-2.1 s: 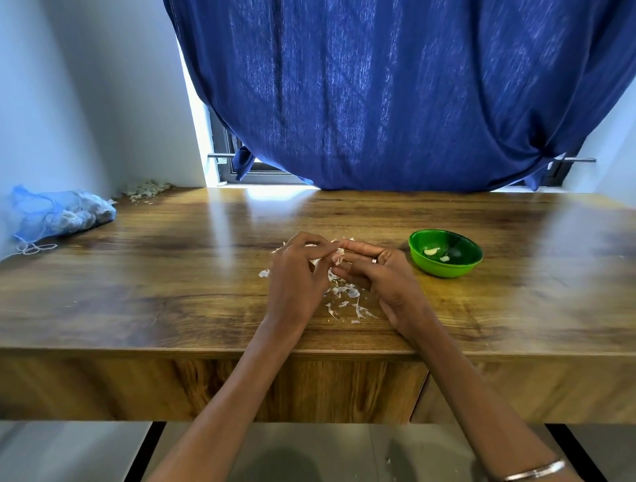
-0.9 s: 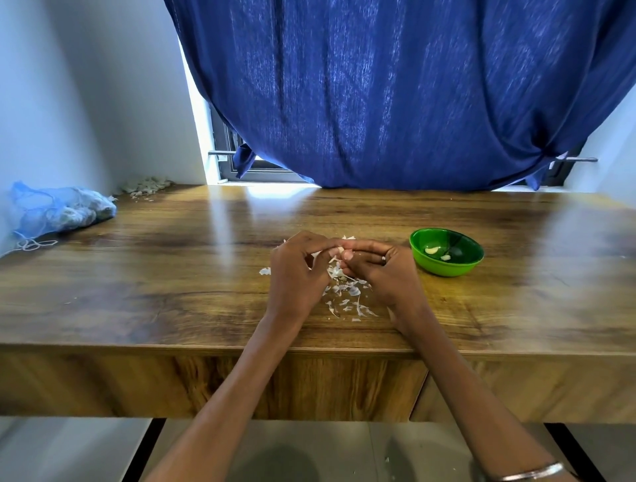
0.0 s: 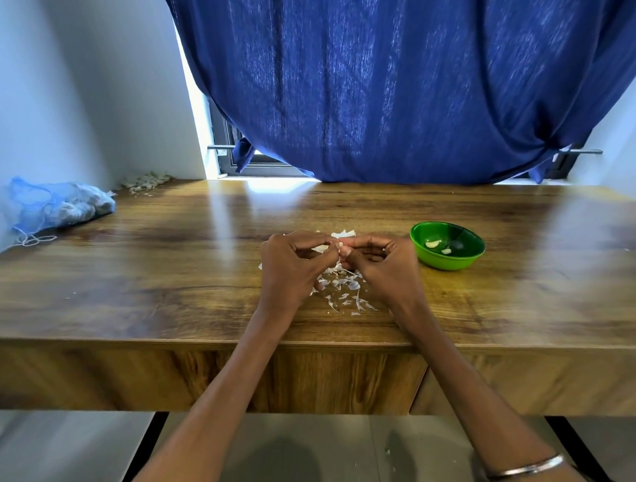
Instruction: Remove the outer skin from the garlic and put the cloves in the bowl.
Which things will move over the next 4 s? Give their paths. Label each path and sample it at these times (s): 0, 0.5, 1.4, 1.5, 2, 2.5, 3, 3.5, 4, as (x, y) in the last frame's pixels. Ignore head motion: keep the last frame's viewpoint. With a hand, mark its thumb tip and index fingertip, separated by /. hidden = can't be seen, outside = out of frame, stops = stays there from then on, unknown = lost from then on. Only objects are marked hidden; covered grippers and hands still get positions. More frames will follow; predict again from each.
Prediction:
left hand: (335, 246)/(334, 236) (335, 245)/(337, 236) (342, 254)/(339, 244) (342, 257)/(339, 246) (339, 254)/(336, 241) (339, 252)/(335, 241) (336, 255)/(333, 238) (335, 257)/(333, 244) (335, 248)/(336, 244)

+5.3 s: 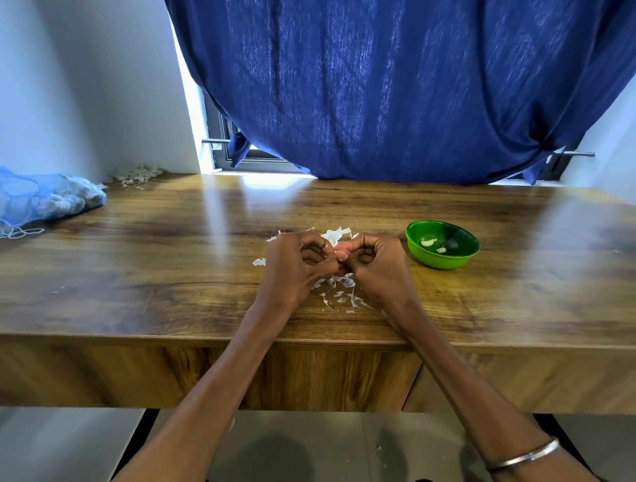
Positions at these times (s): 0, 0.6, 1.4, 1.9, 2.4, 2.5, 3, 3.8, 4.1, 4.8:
left hand: (335, 265)/(332, 259) (335, 254)/(331, 253) (332, 250)/(334, 243) (332, 251)/(331, 249) (338, 255)/(332, 254) (336, 255)/(332, 254) (331, 247)/(333, 249) (331, 242)/(332, 239) (333, 250)/(333, 246) (328, 246)/(327, 245)
right hand: (339, 257)/(337, 253) (338, 252)/(335, 249) (341, 249)/(340, 242) (340, 250)/(336, 244) (340, 253)/(335, 247) (341, 252)/(336, 247) (342, 249)/(337, 242) (340, 250)/(342, 239) (337, 251)/(341, 241) (339, 254)/(336, 243)

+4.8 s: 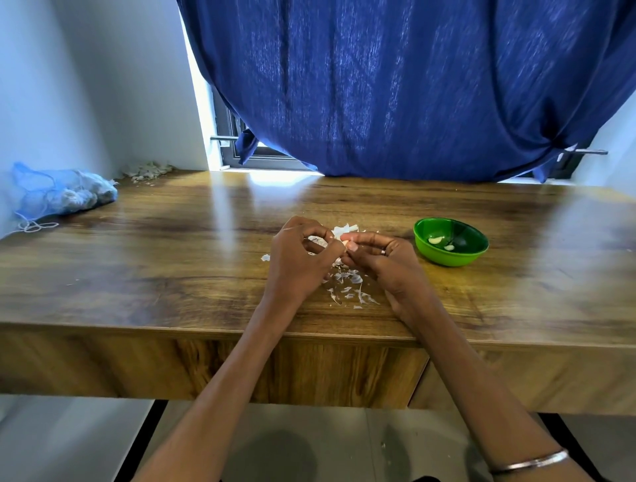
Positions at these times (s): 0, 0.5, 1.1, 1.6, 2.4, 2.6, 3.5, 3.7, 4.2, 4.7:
left hand: (336, 242)/(335, 241) (333, 235)/(339, 230) (337, 248)/(339, 245) (339, 250)/(338, 242) (320, 237)/(335, 230) (337, 239)/(338, 232) (341, 240)/(341, 236) (340, 246)/(340, 242) (330, 245)/(339, 242) (338, 241)/(340, 236)
right hand: (347, 250)/(344, 239) (350, 245)/(349, 234) (344, 249)/(344, 239) (344, 249)/(342, 241) (350, 247)/(349, 235) (338, 248)/(345, 241) (350, 247)/(347, 242) (349, 253)/(344, 248) (343, 253)/(340, 253) (348, 246)/(348, 242)

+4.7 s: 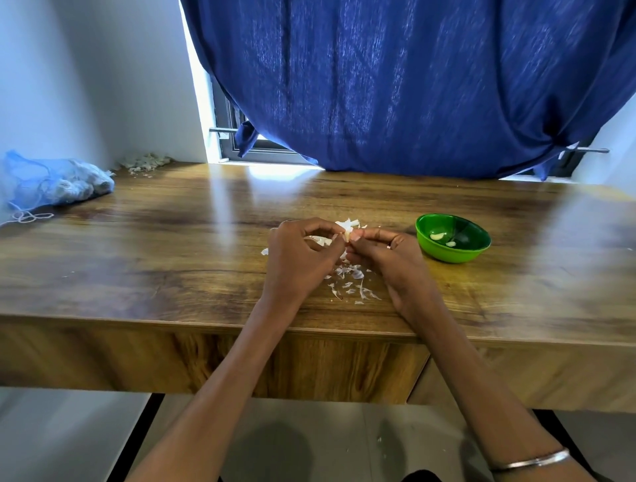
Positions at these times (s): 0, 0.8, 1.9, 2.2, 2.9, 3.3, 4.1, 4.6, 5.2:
left hand: (340, 236)/(342, 231) (341, 240)/(338, 234) (342, 240)/(339, 239) (336, 238)/(336, 238) (332, 233)/(335, 233) (310, 238)/(337, 231) (335, 227)/(335, 231) (329, 221)/(332, 226) (330, 244)/(336, 235)
right hand: (350, 241)/(349, 237) (345, 242)/(345, 238) (346, 246)/(344, 242) (348, 245)/(344, 241) (350, 244)/(348, 239) (357, 233)/(350, 238) (344, 247)/(338, 242) (356, 243)/(348, 244) (342, 253)/(347, 245)

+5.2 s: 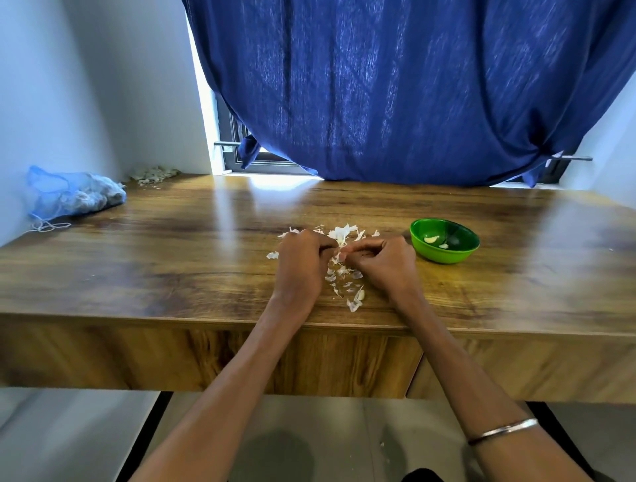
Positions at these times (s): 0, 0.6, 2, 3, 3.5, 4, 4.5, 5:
garlic clove: hidden hidden hidden (295, 252) (295, 252) (297, 236) (326, 236) (333, 241)
left hand: (331, 247)/(337, 238) (326, 245)/(337, 237) (331, 239)/(334, 233) (281, 229)/(295, 220) (273, 225)/(293, 235) (275, 230)/(283, 212) (320, 232)/(328, 227) (330, 241)/(338, 229)
right hand: (342, 255)/(346, 248) (367, 264)/(360, 252) (444, 222)/(440, 220) (305, 252)/(306, 245) (322, 239)/(310, 232) (302, 238)/(294, 238) (331, 244)/(329, 237) (337, 246)/(335, 241)

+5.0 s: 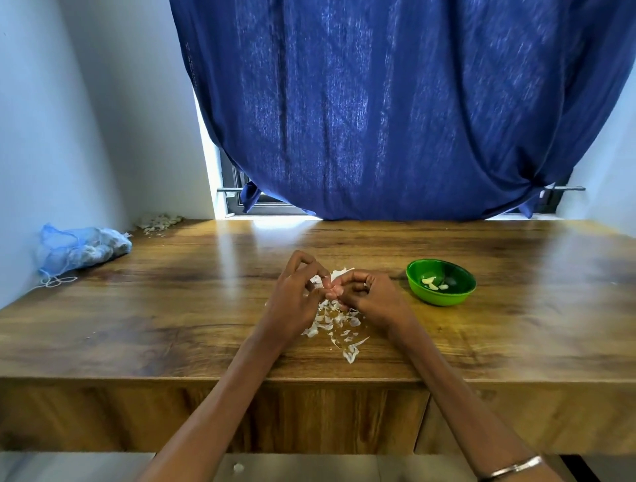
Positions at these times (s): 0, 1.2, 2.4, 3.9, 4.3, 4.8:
garlic clove: (329, 289) (330, 280) (345, 277) (333, 286) stops
left hand: (327, 288)/(333, 277) (317, 276)/(320, 264) (333, 280)/(328, 274) (318, 289)/(335, 275) (318, 290)/(337, 277) (320, 288)/(338, 281)
right hand: (333, 293)/(331, 288) (334, 286)/(331, 276) (346, 274)/(341, 266) (336, 289)/(332, 289) (338, 287)/(334, 293) (337, 287)/(338, 297)

